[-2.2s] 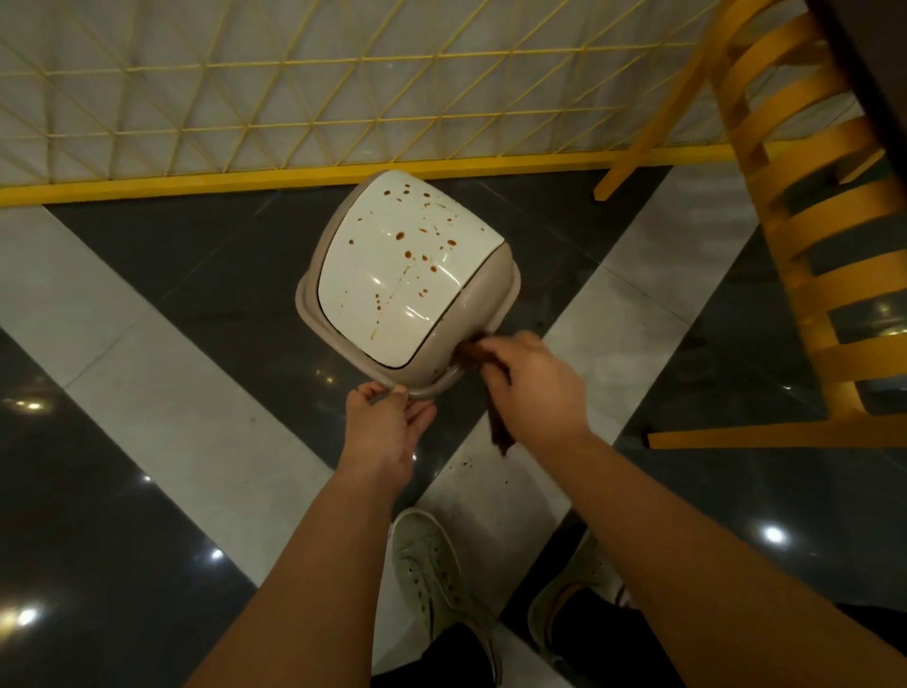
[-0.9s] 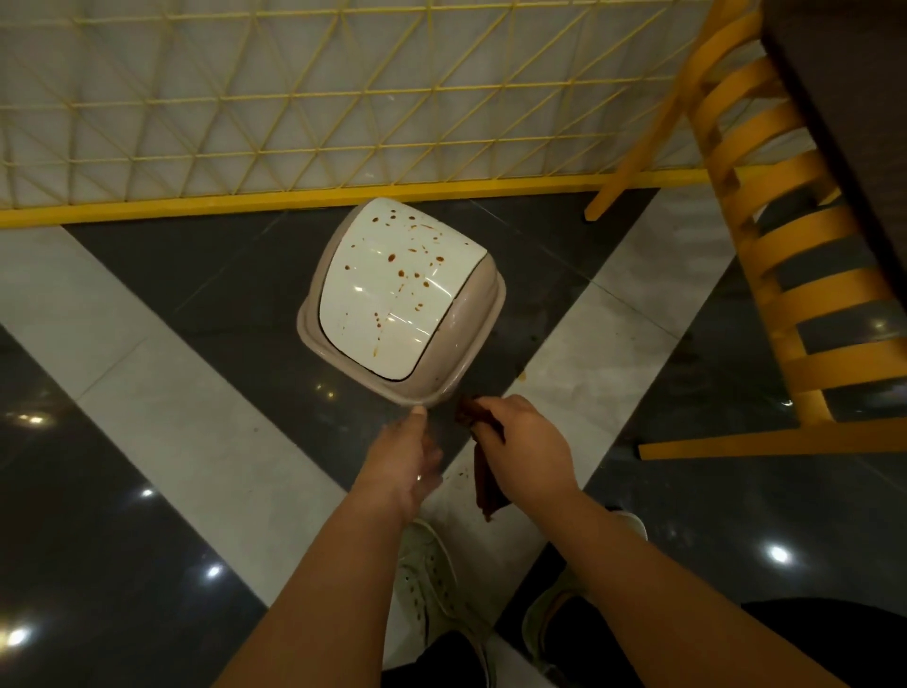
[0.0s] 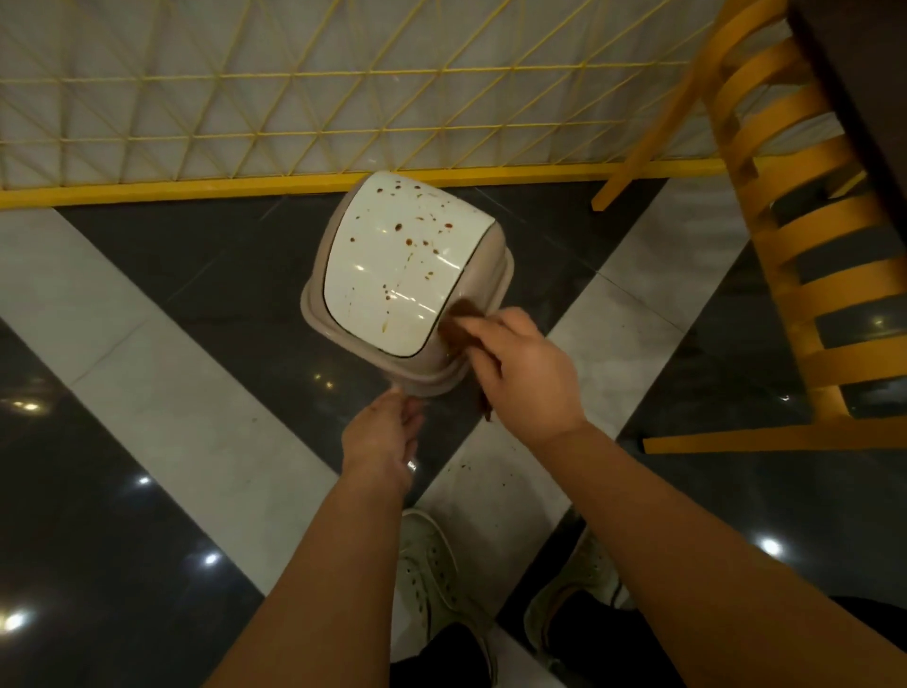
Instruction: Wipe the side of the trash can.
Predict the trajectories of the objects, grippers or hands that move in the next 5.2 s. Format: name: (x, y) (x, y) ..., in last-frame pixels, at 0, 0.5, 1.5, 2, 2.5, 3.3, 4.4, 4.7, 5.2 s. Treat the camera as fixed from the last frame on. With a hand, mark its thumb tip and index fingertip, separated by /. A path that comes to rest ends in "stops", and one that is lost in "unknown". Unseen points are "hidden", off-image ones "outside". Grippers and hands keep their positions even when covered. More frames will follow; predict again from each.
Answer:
beige trash can with white swing lid: (407, 281) (416, 276) (403, 291) (398, 292) (394, 296) (402, 308) stops
brown cleaning cloth: (465, 345) (525, 360) (516, 371) (482, 374) (495, 394) (471, 416) (496, 400) (510, 381) (443, 413)
left hand: (409, 385)/(415, 391) (453, 366)/(446, 366) (435, 385)/(431, 380) (434, 385)/(433, 380) (387, 379)/(383, 376) (429, 389)/(420, 379) (435, 391)/(426, 381) (357, 390)/(335, 388) (387, 409)/(369, 402)
right hand: (470, 347)/(457, 315) (533, 336)/(532, 307) (522, 349)/(516, 328) (493, 353)/(486, 333) (497, 374)/(488, 349) (472, 398)/(460, 381) (502, 385)/(488, 364) (519, 359)/(511, 335) (441, 391)/(432, 376)

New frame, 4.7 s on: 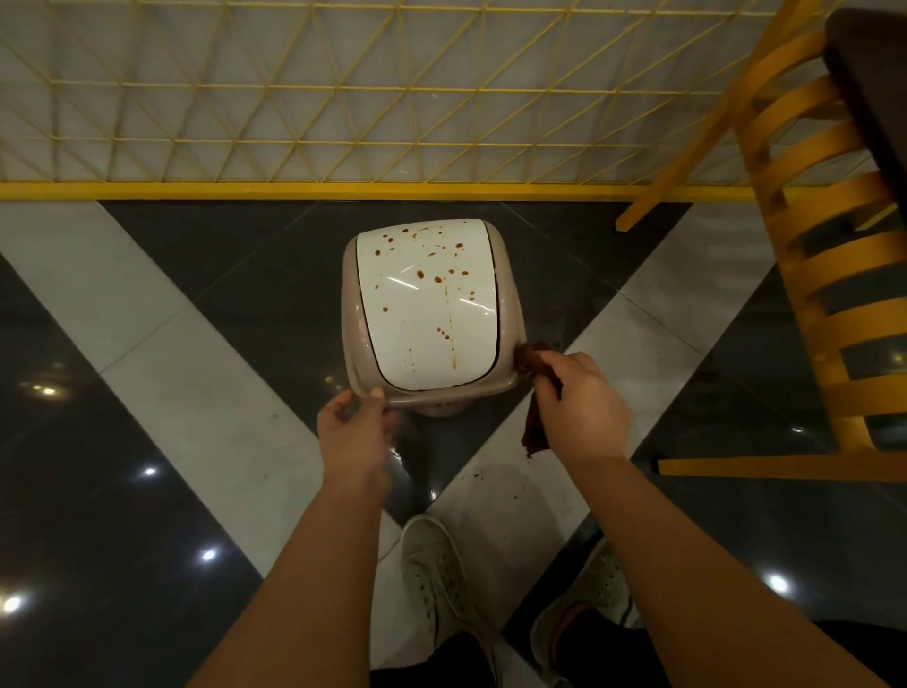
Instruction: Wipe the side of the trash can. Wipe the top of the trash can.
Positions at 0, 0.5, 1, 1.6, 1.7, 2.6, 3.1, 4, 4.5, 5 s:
beige trash can with white swing lid: (432, 315) (436, 311) (440, 315) (412, 333) (408, 334) (450, 362) (451, 366) (459, 365) (463, 362) (456, 359)
brown cleaning cloth: (534, 393) (468, 419) (472, 424) (545, 355) (543, 351) (540, 370) (508, 380) (523, 373) (536, 395) (544, 394)
left hand: (385, 392)/(362, 390) (412, 413)/(394, 404) (417, 414)/(395, 403) (422, 407)/(386, 404) (412, 411)/(363, 401) (376, 384)/(376, 348) (375, 387)/(377, 354) (455, 375)/(435, 320) (504, 389)/(469, 315) (497, 392)/(464, 312)
right hand: (544, 371)/(537, 347) (467, 398)/(458, 383) (470, 412)/(456, 393) (547, 324)/(537, 299) (543, 320)/(531, 295) (539, 372)/(521, 350) (525, 395)/(505, 374) (529, 386)/(510, 359) (545, 410)/(524, 385) (554, 401)/(538, 379)

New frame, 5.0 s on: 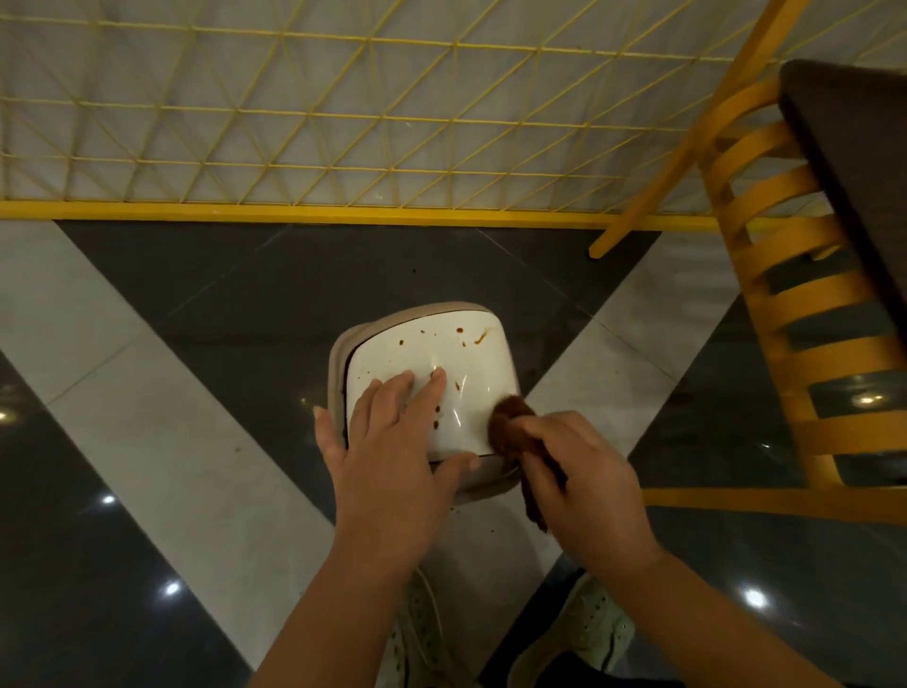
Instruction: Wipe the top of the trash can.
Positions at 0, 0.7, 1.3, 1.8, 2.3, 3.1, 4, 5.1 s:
beige trash can with white swing lid: (425, 400) (411, 389) (417, 386) (412, 386) (418, 385) (424, 386) (409, 388) (404, 391)
brown cleaning cloth: (516, 437) (486, 399) (469, 330) (457, 361) (506, 394) (506, 348) (475, 344) (459, 375)
left hand: (468, 435)/(433, 351) (453, 420)/(420, 348) (449, 419)/(420, 349) (447, 416)/(418, 345) (452, 416)/(418, 345) (453, 417)/(419, 346) (453, 411)/(414, 340) (439, 415)/(378, 324)
right hand: (526, 445)/(510, 420) (491, 404)/(479, 378) (479, 343)/(471, 313) (475, 376)/(459, 346) (507, 416)/(503, 384) (508, 327)/(491, 327) (491, 354)/(473, 327) (477, 401)/(458, 372)

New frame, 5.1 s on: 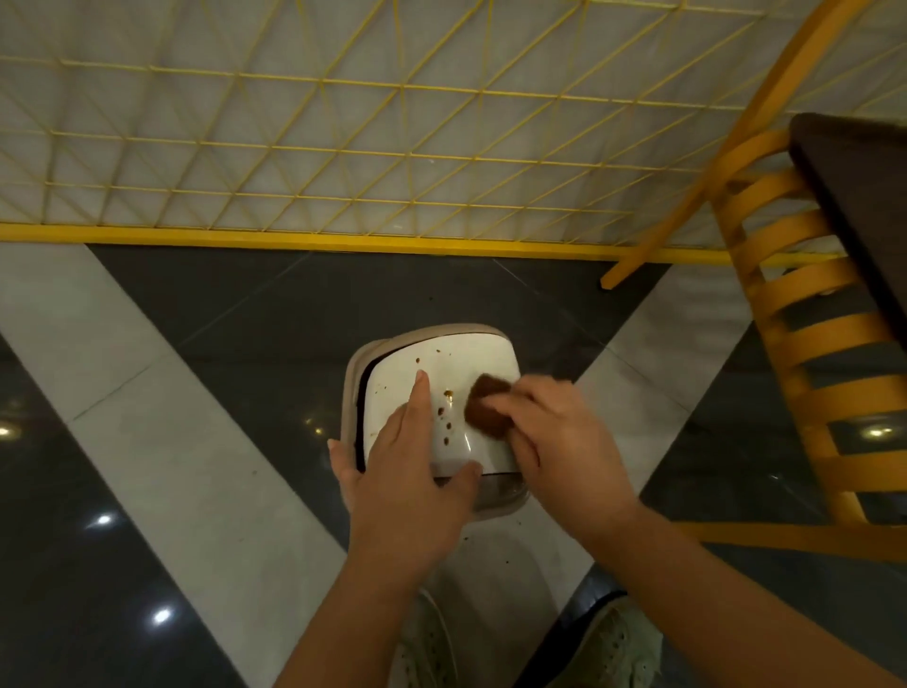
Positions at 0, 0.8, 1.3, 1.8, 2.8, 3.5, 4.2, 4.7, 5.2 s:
beige trash can with white swing lid: (437, 421) (436, 421) (440, 420) (459, 419) (444, 462) (449, 459) (440, 460) (439, 459) (452, 459)
brown cleaning cloth: (489, 406) (488, 395) (479, 343) (491, 305) (589, 506) (464, 471) (434, 401) (415, 394) (436, 421)
left hand: (469, 446)/(413, 355) (438, 423)/(434, 371) (478, 424)/(435, 367) (502, 448)/(463, 366) (443, 453)/(331, 378) (468, 504)/(356, 394) (469, 504)/(353, 395) (475, 499)/(356, 395) (471, 500)/(367, 386)
right hand: (506, 432)/(488, 403) (511, 414)/(487, 392) (503, 351)/(477, 332) (505, 304)/(474, 298) (577, 491)/(559, 469) (488, 513)/(465, 473) (449, 402)/(429, 384) (440, 397)/(414, 383) (450, 441)/(435, 420)

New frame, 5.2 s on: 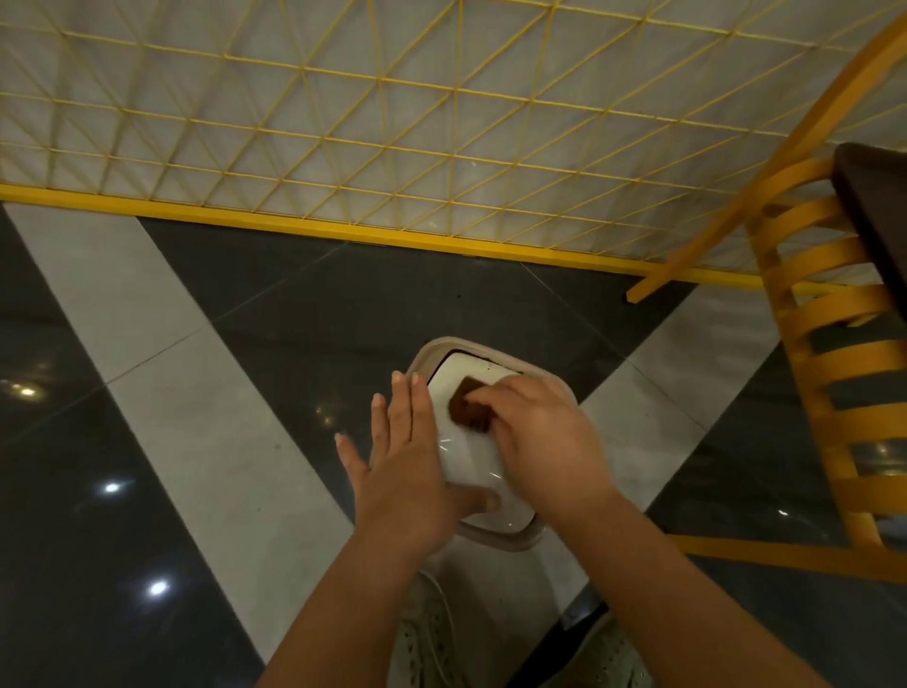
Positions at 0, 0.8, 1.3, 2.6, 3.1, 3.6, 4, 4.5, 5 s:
brown cleaning cloth: (471, 404) (494, 410) (463, 351) (550, 437) (527, 482) (513, 517) (549, 432) (539, 449) (537, 501)
left hand: (496, 483)/(407, 366) (495, 462)/(410, 369) (498, 460)/(409, 369) (477, 451)/(405, 357) (472, 450)/(402, 357) (477, 450)/(405, 355) (478, 449)/(412, 353) (481, 446)/(412, 352) (488, 446)/(418, 351)
right hand: (483, 423)/(468, 404) (504, 425)/(493, 394) (482, 361)/(465, 339) (546, 417)/(543, 401) (524, 444)/(515, 441) (516, 495)/(501, 472) (559, 431)/(547, 415) (543, 463)/(533, 439) (539, 495)/(519, 474)

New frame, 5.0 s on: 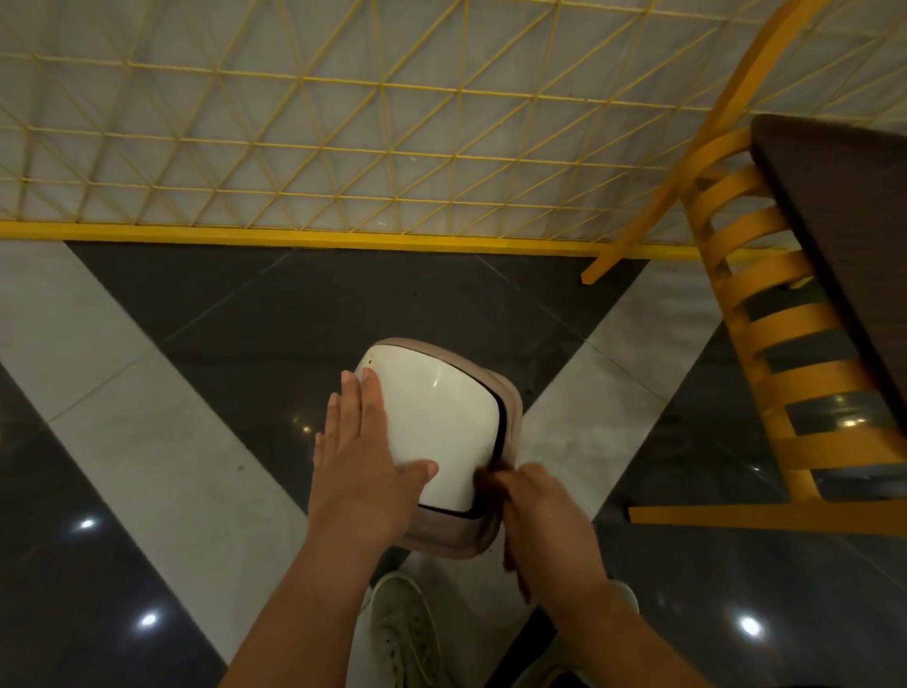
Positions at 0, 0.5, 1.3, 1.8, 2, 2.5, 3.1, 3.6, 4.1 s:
beige trash can with white swing lid: (428, 445) (435, 457) (422, 474) (420, 474) (421, 476) (402, 470) (396, 491) (380, 495) (360, 497)
brown cleaning cloth: (495, 496) (529, 389) (502, 402) (467, 393) (374, 434) (513, 470) (407, 412) (479, 461) (453, 437)
left hand: (440, 449)/(360, 360) (425, 470)/(302, 361) (407, 474)/(345, 381) (404, 472)/(341, 377) (401, 464)/(344, 378) (382, 475)/(320, 355) (403, 471)/(328, 377) (381, 466)/(317, 392) (407, 486)/(319, 382)
right hand: (496, 490)/(476, 472) (538, 372)/(521, 342) (503, 413)/(489, 380) (480, 414)/(464, 383) (391, 472)/(371, 436) (508, 450)/(483, 429) (438, 415)/(398, 401) (477, 462)/(456, 436) (453, 445)/(435, 422)

